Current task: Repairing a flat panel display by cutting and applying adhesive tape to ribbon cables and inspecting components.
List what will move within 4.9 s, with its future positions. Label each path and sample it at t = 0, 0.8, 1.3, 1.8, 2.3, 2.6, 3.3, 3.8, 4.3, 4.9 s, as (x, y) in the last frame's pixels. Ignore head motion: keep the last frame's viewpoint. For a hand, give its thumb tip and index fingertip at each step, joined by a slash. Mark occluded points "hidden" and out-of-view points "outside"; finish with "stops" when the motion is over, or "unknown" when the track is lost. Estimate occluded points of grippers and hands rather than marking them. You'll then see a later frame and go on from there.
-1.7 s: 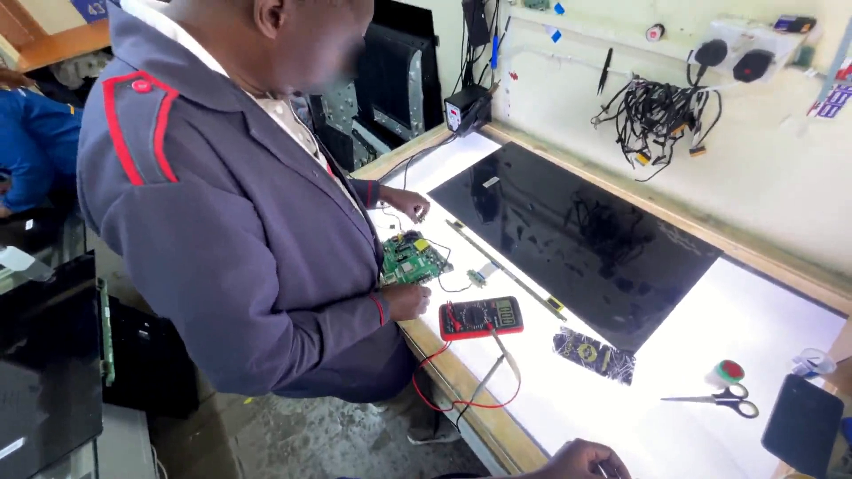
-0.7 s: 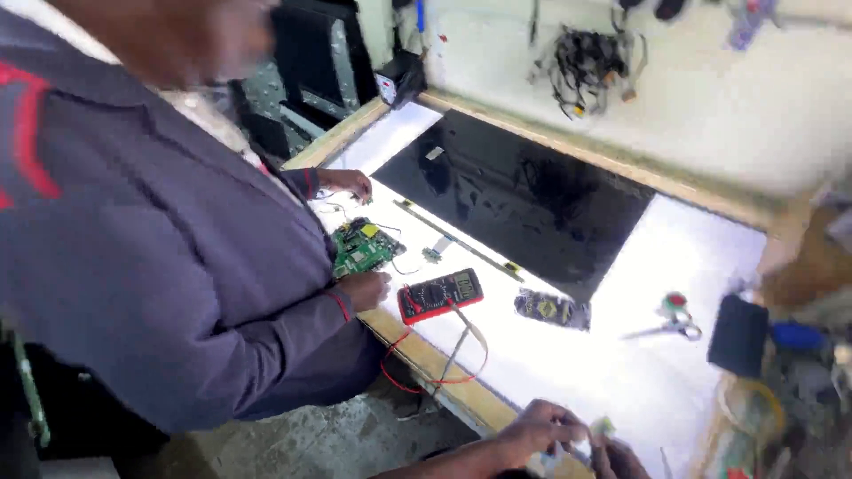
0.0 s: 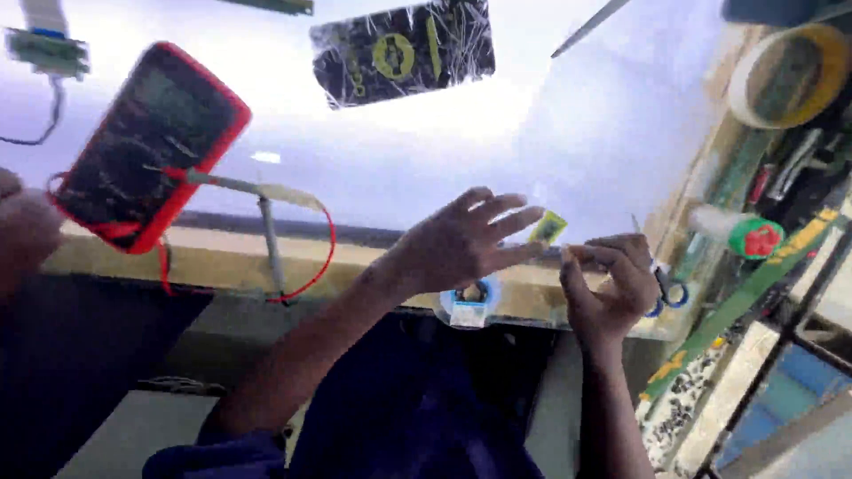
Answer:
small yellow flex ribbon chip: (547, 229) (535, 217) (540, 234) (539, 233) (542, 231) (548, 235) stops
small white cotton wad: (564, 250) (533, 251) (536, 268) (555, 270) (541, 267) (548, 268) (545, 267) (546, 265) (548, 264) (554, 261)
left hand: (499, 240)/(539, 240) (507, 228)/(514, 228) (513, 245)/(519, 243) (513, 244)/(523, 245) (518, 242)/(533, 239) (518, 247)/(538, 245) (518, 239)/(534, 242) stops
right hand: (559, 239)/(567, 249) (538, 247)/(545, 269) (541, 268)/(545, 283) (561, 267)/(561, 282) (544, 264)/(548, 275) (551, 264)/(554, 279) (548, 264)/(550, 276) (549, 263)/(552, 276) (551, 262)/(554, 277) (557, 259)/(558, 272)

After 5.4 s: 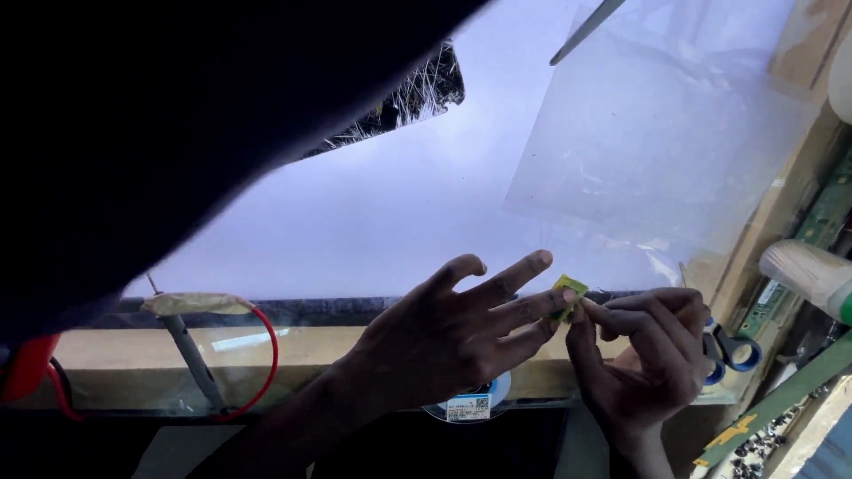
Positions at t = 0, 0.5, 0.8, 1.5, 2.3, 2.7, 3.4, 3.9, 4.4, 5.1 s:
small white cotton wad: (579, 302) (582, 296) (588, 297) (609, 309) (584, 331) (573, 331) (568, 326) (572, 321) stops
left hand: (521, 311)/(549, 316) (544, 325)/(552, 322) (493, 312)/(555, 322) (540, 319)/(561, 316) (500, 312)/(558, 328) (521, 320)/(558, 337) (519, 318)/(552, 329) stops
right hand: (577, 293)/(587, 323) (582, 287)/(587, 312) (586, 284)/(596, 319) (617, 300)/(617, 332) (591, 325)/(594, 349) (580, 327)/(585, 349) (574, 323)/(580, 351) (578, 317)/(581, 344) (592, 322)/(588, 349) (589, 319)/(587, 346)

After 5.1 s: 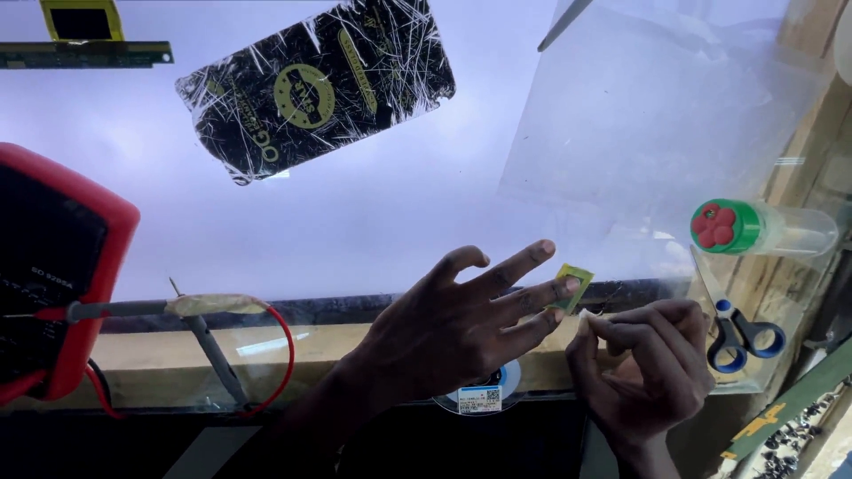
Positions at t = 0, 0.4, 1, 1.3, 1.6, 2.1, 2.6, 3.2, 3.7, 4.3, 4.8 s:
small yellow flex ribbon chip: (570, 286) (571, 288) (572, 286) (572, 285) (572, 286) (573, 286) (575, 283) (575, 286) (572, 299) (559, 298) (538, 301)
small white cotton wad: (583, 314) (590, 309) (592, 303) (591, 301) (583, 294) (590, 289) (598, 284) (597, 288) (627, 298) stops
left hand: (525, 308)/(552, 317) (529, 306)/(554, 316) (532, 307)/(560, 309) (529, 307)/(561, 308) (528, 304)/(559, 309) (527, 306)/(558, 309) (527, 303)/(558, 306) (529, 303)/(561, 308) (522, 325)/(560, 328) (549, 326)/(571, 336) (540, 309)/(495, 300)
right hand: (594, 310)/(592, 336) (597, 302)/(603, 332) (602, 296)/(603, 326) (593, 295)/(598, 322) (588, 287)/(593, 314) (592, 279)/(596, 312) (604, 272)/(610, 310) (605, 278)/(608, 306) (637, 290)/(637, 320) (637, 299)/(637, 329) (637, 300)/(635, 327)

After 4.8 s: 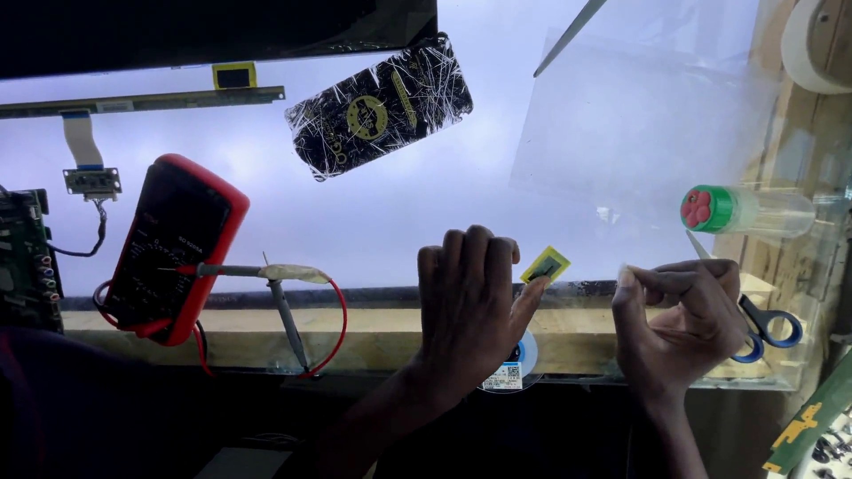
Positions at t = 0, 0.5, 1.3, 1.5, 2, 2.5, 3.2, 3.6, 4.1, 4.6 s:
small white cotton wad: (624, 270) (623, 270) (545, 283) (550, 287) (544, 279) (555, 285) (556, 276) (560, 284) (550, 288) (541, 283)
left hand: (548, 278)/(507, 264) (545, 278)/(524, 268) (542, 262)/(523, 261) stops
right hand: (632, 267)/(631, 290) (633, 267)/(633, 295) (549, 279)/(552, 293) (559, 280)/(557, 300) (547, 278)/(546, 295) (566, 280)/(565, 299) (562, 273)/(561, 288) (574, 279)/(568, 299) (558, 281)/(560, 302) (541, 285)/(547, 296)

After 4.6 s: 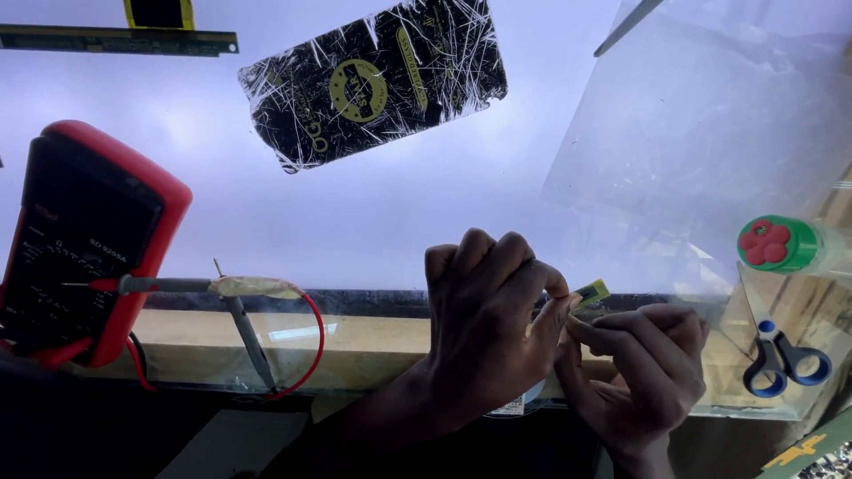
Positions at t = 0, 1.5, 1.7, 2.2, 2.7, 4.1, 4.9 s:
small yellow flex ribbon chip: (588, 294) (588, 296) (588, 296) (589, 300) (591, 310) (656, 308) (656, 308)
small white cotton wad: (567, 317) (614, 308) (614, 306) (781, 391) (700, 351) (720, 374) (713, 368)
scissors with black and blue handles: (767, 331) (767, 331) (767, 331) (767, 331) (704, 306) (664, 295) (664, 295)
left hand: (571, 291)/(554, 300) (576, 295)/(557, 300) (574, 294)/(557, 300) (577, 300)/(567, 310) (596, 326)/(566, 329) (659, 301)/(662, 308) (665, 305)/(658, 304)
right hand: (567, 320)/(573, 333) (627, 304)/(626, 331) (626, 301)/(624, 333) (795, 395)/(792, 409) (712, 347)/(716, 377) (736, 370)/(731, 387) (724, 368)/(725, 386)

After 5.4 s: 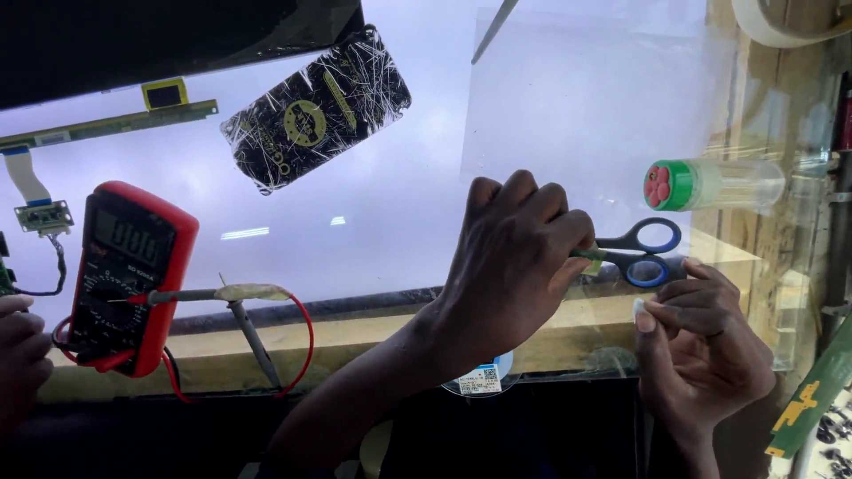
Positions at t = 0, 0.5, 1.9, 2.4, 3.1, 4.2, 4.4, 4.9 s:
small yellow flex ribbon chip: (590, 262) (590, 264) (572, 264) stops
small white cotton wad: (639, 306) (640, 306) (737, 260) (737, 260) (737, 260) (737, 260) hidden hidden
left hand: (587, 261)/(576, 252) (586, 263)/(575, 254) (405, 380)/(412, 362) outside outside outside outside outside
right hand: (646, 301)/(652, 320) (644, 303)/(652, 319) (764, 302)/(810, 278) (678, 399)/(687, 383) (699, 367)/(713, 351) (751, 359)/(777, 345) (743, 401)/(758, 391) outside

